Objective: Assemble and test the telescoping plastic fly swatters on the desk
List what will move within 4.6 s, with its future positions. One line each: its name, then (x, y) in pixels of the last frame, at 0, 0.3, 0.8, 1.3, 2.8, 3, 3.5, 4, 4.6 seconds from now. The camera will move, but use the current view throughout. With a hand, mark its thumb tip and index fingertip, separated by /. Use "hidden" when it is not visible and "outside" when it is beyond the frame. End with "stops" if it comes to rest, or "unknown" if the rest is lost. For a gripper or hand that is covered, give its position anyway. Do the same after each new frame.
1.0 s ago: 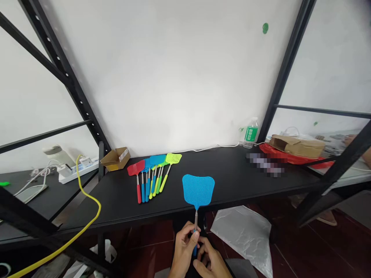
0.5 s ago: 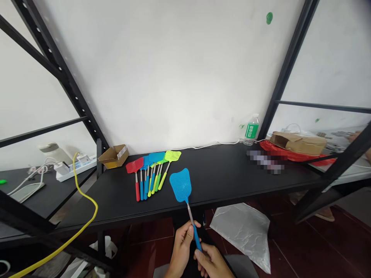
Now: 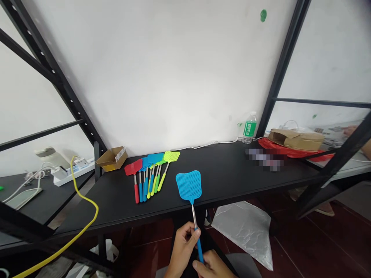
blue telescoping fly swatter: (193, 209) (195, 211) (199, 220) (190, 230) (198, 213) (193, 207) (199, 211) (197, 210) (189, 176)
left hand: (201, 230)/(200, 237) (200, 230)/(205, 236) (198, 229)/(206, 238) (198, 229)/(205, 239) (201, 231)/(206, 230) (201, 230)/(205, 225) (204, 233)/(207, 232) (202, 233)/(206, 229) (190, 180)/(191, 176)
right hand: (190, 262)/outside (194, 264)/outside (196, 277)/outside outside (201, 246)/(198, 261) (202, 241)/(200, 256) (202, 244)/(201, 258) (199, 246)/(199, 261) unknown

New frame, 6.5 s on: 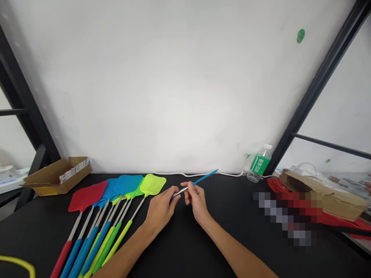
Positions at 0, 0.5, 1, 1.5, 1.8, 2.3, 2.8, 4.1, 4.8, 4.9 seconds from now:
blue telescoping fly swatter: (188, 187) (189, 191) (191, 189) (192, 191) (191, 190) (188, 188) (187, 186) (188, 183) (191, 185) (199, 179)
left hand: (178, 196)/(179, 196) (183, 197)/(181, 210) (183, 197)/(182, 207) (183, 198)/(183, 207) (183, 198)/(183, 207) (182, 196)/(182, 203) (180, 197)/(179, 195) (176, 196)/(178, 199) (186, 207)/(182, 216) (185, 206)/(184, 214)
right hand: (191, 183)/(181, 186) (194, 180)/(187, 187) (198, 178)/(188, 181) (194, 181)/(184, 181) (193, 183)/(182, 184) (192, 184)/(184, 182) (210, 172)/(211, 183) (210, 174)/(210, 185) (189, 185)/(187, 191) (197, 179)/(195, 188)

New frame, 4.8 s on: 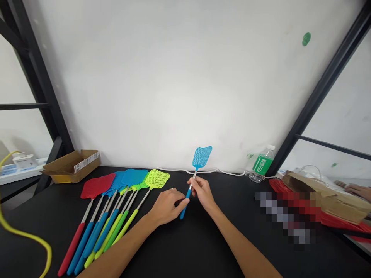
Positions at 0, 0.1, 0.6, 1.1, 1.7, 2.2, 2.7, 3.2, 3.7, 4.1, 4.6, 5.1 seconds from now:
blue telescoping fly swatter: (194, 178) (202, 173) (209, 181) (213, 185) (219, 187) stops
neon yellow telescoping fly swatter: (144, 197) (144, 197) (143, 200) (146, 200) (160, 201) (166, 196) (192, 181) (195, 181) stops
left hand: (188, 198)/(183, 207) (187, 198)/(185, 206) (173, 193)/(171, 184) (175, 193)/(172, 185) (178, 195)/(185, 187) (175, 192)/(182, 178) (179, 191)/(178, 192) (183, 192)/(181, 194) (186, 193)/(185, 193) (185, 192)/(184, 194) (187, 194)/(185, 193) (184, 192)/(181, 192)
right hand: (191, 178)/(189, 184) (199, 174)/(197, 182) (210, 186)/(216, 191) (219, 188)/(214, 184) (190, 188)/(192, 178) (193, 183)/(194, 176) (219, 170)/(219, 170) (202, 174)/(199, 177) (199, 175)/(207, 187) (200, 176)/(207, 186) (200, 176)/(207, 187) (199, 176)/(204, 185)

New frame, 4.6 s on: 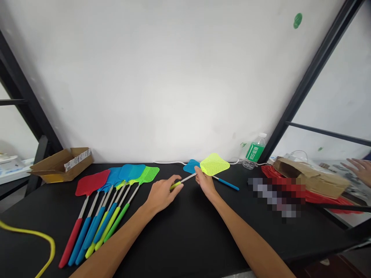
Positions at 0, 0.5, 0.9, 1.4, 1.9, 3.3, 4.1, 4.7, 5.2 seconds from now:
neon yellow telescoping fly swatter: (193, 175) (191, 174) (191, 175) (188, 177) (189, 177) (187, 179) (186, 181) stops
left hand: (182, 185)/(180, 184) (180, 184)/(177, 184) (179, 183)/(179, 185) (180, 182)/(178, 195) (183, 186)/(180, 194) (184, 189)/(181, 191) (183, 189)/(178, 195) (184, 190)/(181, 194) (180, 184)/(177, 201)
right hand: (194, 167)/(202, 177) (194, 167)/(199, 176) (192, 169)/(197, 178) (191, 170)/(194, 180) (192, 169)/(194, 180) (190, 171)/(192, 182) (188, 173)/(191, 183) stops

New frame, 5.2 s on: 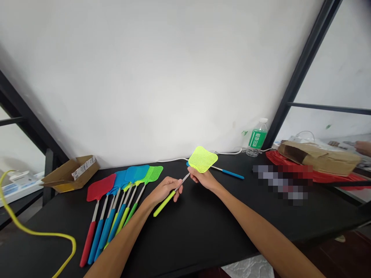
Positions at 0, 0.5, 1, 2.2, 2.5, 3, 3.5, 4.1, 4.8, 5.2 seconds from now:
neon yellow telescoping fly swatter: (187, 175) (188, 174) (188, 172) (191, 169) stops
left hand: (182, 178)/(181, 194) (186, 180)/(183, 186) (186, 181)/(185, 187) (184, 178)/(184, 190) (184, 178)/(183, 191) (189, 186)/(182, 188) (185, 178)/(183, 192) (189, 185)/(183, 192) (186, 179)/(184, 194) (186, 178)/(180, 193)
right hand: (188, 167)/(192, 176) (190, 165)/(193, 175) (190, 165)/(193, 174) (194, 161)/(196, 169) (194, 160)/(195, 169) (192, 161)/(194, 174) (192, 161)/(194, 173) (190, 164)/(197, 176) (192, 162)/(199, 175) (193, 162)/(200, 172)

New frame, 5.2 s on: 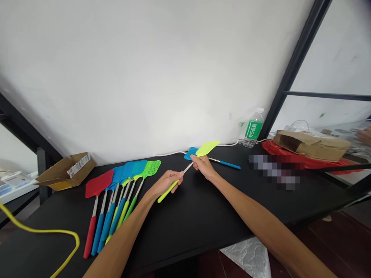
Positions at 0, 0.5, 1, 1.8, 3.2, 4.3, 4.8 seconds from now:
neon yellow telescoping fly swatter: (190, 165) (191, 166) (192, 165) (196, 162) (187, 151) (180, 147) (179, 148)
left hand: (184, 172)/(179, 186) (186, 174)/(179, 185) (186, 175)/(179, 186) (187, 174)/(179, 186) (191, 180)/(184, 190) (186, 176)/(181, 187) (186, 177)/(180, 189)
right hand: (191, 155)/(198, 165) (192, 154)/(199, 165) (194, 153)/(201, 163) (202, 147)/(208, 158) (185, 160)/(180, 157) (183, 169)/(185, 176) (182, 170)/(186, 177)

